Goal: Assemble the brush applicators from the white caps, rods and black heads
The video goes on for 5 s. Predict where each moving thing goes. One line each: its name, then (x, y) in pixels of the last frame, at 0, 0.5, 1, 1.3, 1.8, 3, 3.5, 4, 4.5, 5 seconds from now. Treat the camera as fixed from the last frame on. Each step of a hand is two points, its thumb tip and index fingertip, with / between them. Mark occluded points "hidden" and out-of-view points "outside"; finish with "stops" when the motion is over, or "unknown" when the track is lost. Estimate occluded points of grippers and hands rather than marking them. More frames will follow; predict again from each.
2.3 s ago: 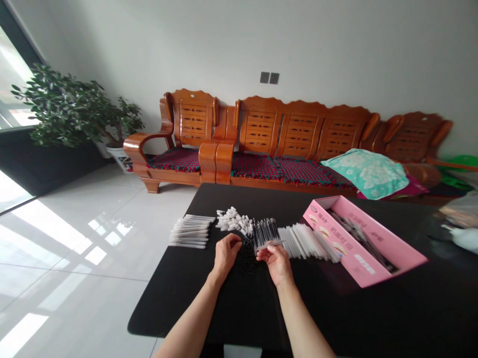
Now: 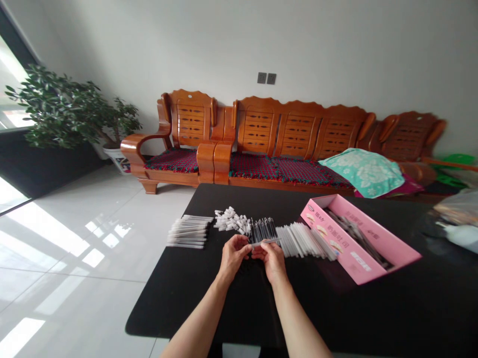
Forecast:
translucent white tube: (264, 243) (264, 242) (264, 242) (263, 242) (263, 242) (265, 243) (265, 243) (249, 240) (243, 243) (242, 242)
small white cap: hidden hidden hidden hidden hidden hidden (228, 221) (234, 234) stops
left hand: (252, 245)/(249, 242) (252, 243)/(249, 240) (251, 241)/(249, 238) (253, 245)/(249, 236) (252, 243)/(248, 236) (231, 229)/(234, 225) (232, 225)/(233, 223) (234, 235)/(234, 232) (231, 234)/(234, 233) (234, 232)/(237, 229)
right hand: (261, 243)/(262, 242) (261, 243)/(262, 242) (260, 243)/(262, 243) (260, 243)/(262, 242) (260, 242)/(261, 242) (261, 245)/(262, 244) (261, 245)/(262, 246) (257, 246)/(252, 249) (254, 249)/(250, 252) (251, 248)/(247, 252)

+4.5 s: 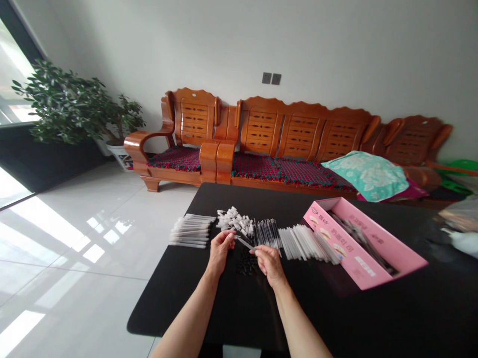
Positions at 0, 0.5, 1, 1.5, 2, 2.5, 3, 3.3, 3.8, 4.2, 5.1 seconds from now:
translucent white tube: (246, 244) (245, 243) (246, 244) (246, 244) (189, 244) stops
translucent white tube: hidden hidden hidden hidden hidden hidden hidden (296, 244) (276, 247) stops
left hand: (234, 234)/(236, 233) (237, 233)/(239, 230) (240, 233)/(241, 232) (239, 233)/(240, 230) (171, 227)/(170, 228) (172, 232)/(169, 230) (195, 232)/(195, 226) (203, 236)/(207, 230) (204, 236)/(208, 231) (246, 244)/(248, 243) (254, 243)/(253, 242)
right hand: (256, 250)/(252, 253) (253, 249)/(249, 253) (253, 247)/(250, 254) (255, 245)/(252, 254) (257, 244)/(251, 250) (257, 245)/(252, 251) (293, 245)/(290, 247) (299, 248)/(299, 250) (274, 250)/(275, 254) stops

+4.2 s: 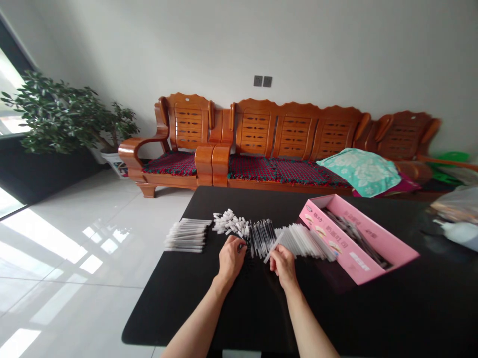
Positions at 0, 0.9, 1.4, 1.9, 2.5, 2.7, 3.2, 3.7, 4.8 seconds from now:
translucent white tube: (273, 247) (274, 247) (275, 248) (277, 237) (281, 232) (281, 233) (261, 240) (255, 243) (265, 246)
thin dark rod: hidden (252, 237) (250, 229) (251, 242) (253, 243) (253, 242) (248, 248) hidden hidden
left hand: (243, 246)/(245, 245) (251, 244)/(250, 243) (246, 240)/(247, 243) (239, 250)/(241, 253) (240, 249)/(241, 254) (240, 249)/(242, 254) (239, 252)/(243, 250) (239, 252)/(242, 246) (229, 245)/(232, 245)
right hand: (271, 250)/(271, 255) (271, 251)/(271, 255) (272, 250)/(272, 254) (273, 237)/(274, 239) (275, 233)/(276, 235) (276, 233)/(276, 236) (256, 241)/(256, 243) (252, 244)/(252, 247) (263, 247)/(262, 246)

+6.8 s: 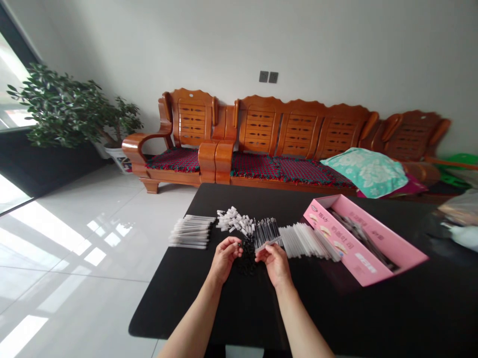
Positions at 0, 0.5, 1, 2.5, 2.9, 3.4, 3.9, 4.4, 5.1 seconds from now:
small black head: (241, 243) (249, 241) (251, 244) (251, 246) hidden hidden hidden hidden hidden
left hand: (240, 244)/(240, 242) (247, 244)/(249, 241) (253, 247)/(251, 242) (254, 246)/(250, 246) (254, 245)/(250, 248) (254, 245)/(250, 248) (255, 245)/(250, 248) (255, 244)/(250, 247) (253, 244)/(250, 252)

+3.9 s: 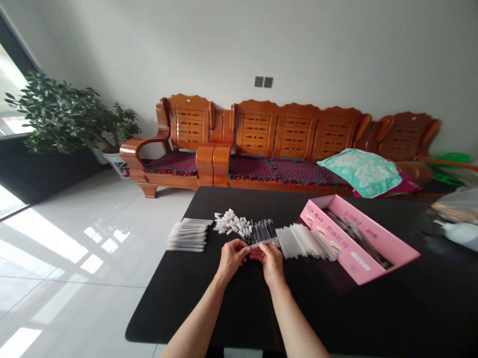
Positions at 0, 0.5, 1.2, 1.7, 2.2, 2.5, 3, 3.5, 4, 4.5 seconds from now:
translucent white tube: (263, 243) (263, 243) (262, 243) (263, 244) (262, 242) (262, 242) (245, 244) (244, 245) (246, 244) (250, 243)
small white cap: hidden hidden hidden hidden (227, 228) (230, 233) (231, 234) (234, 236) (238, 236) (243, 234)
left hand: (252, 246)/(248, 250) (252, 246)/(248, 249) (250, 246)/(248, 254) (247, 245)/(246, 245) (229, 235)/(232, 231) (228, 236)/(231, 233) (229, 232)/(231, 230) (236, 233)/(238, 230) (239, 232)/(240, 230) (243, 232)/(245, 229)
right hand: (260, 243)/(260, 245) (260, 243)/(259, 245) (259, 243)/(259, 245) (262, 243)/(261, 246) (261, 244)/(261, 247) (261, 245)/(259, 246) (254, 250)/(252, 254) (253, 249)/(251, 254) (252, 246)/(249, 253) (257, 244)/(254, 252)

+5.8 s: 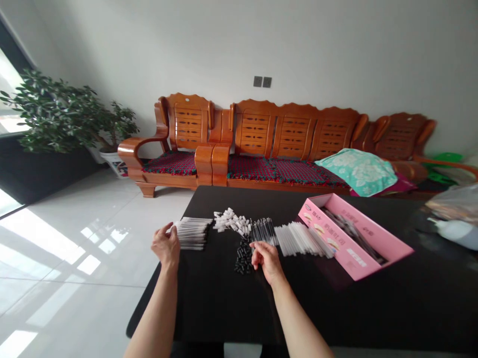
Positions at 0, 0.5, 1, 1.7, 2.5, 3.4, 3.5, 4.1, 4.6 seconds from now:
translucent white tube: hidden hidden (279, 237) (275, 242) (276, 242) (277, 224) (278, 224) (263, 235) (262, 241)
thin dark rod: hidden hidden hidden hidden (255, 232) (251, 237) (252, 237) (249, 243) hidden
left hand: (176, 226)/(175, 224) (226, 241)/(228, 236) (224, 241)/(227, 237) (256, 236)/(252, 235) (251, 233)/(251, 235) (238, 247)/(240, 249) (238, 247)/(241, 250) (244, 241)/(249, 240) (249, 242)/(248, 242)
right hand: (256, 242)/(251, 246) (282, 245)/(281, 248) (278, 245)/(278, 249) (274, 246)/(272, 250) (274, 246)/(272, 249) (268, 227)/(268, 230) (268, 228)/(268, 231) (255, 239)/(254, 240) (254, 244)/(253, 245)

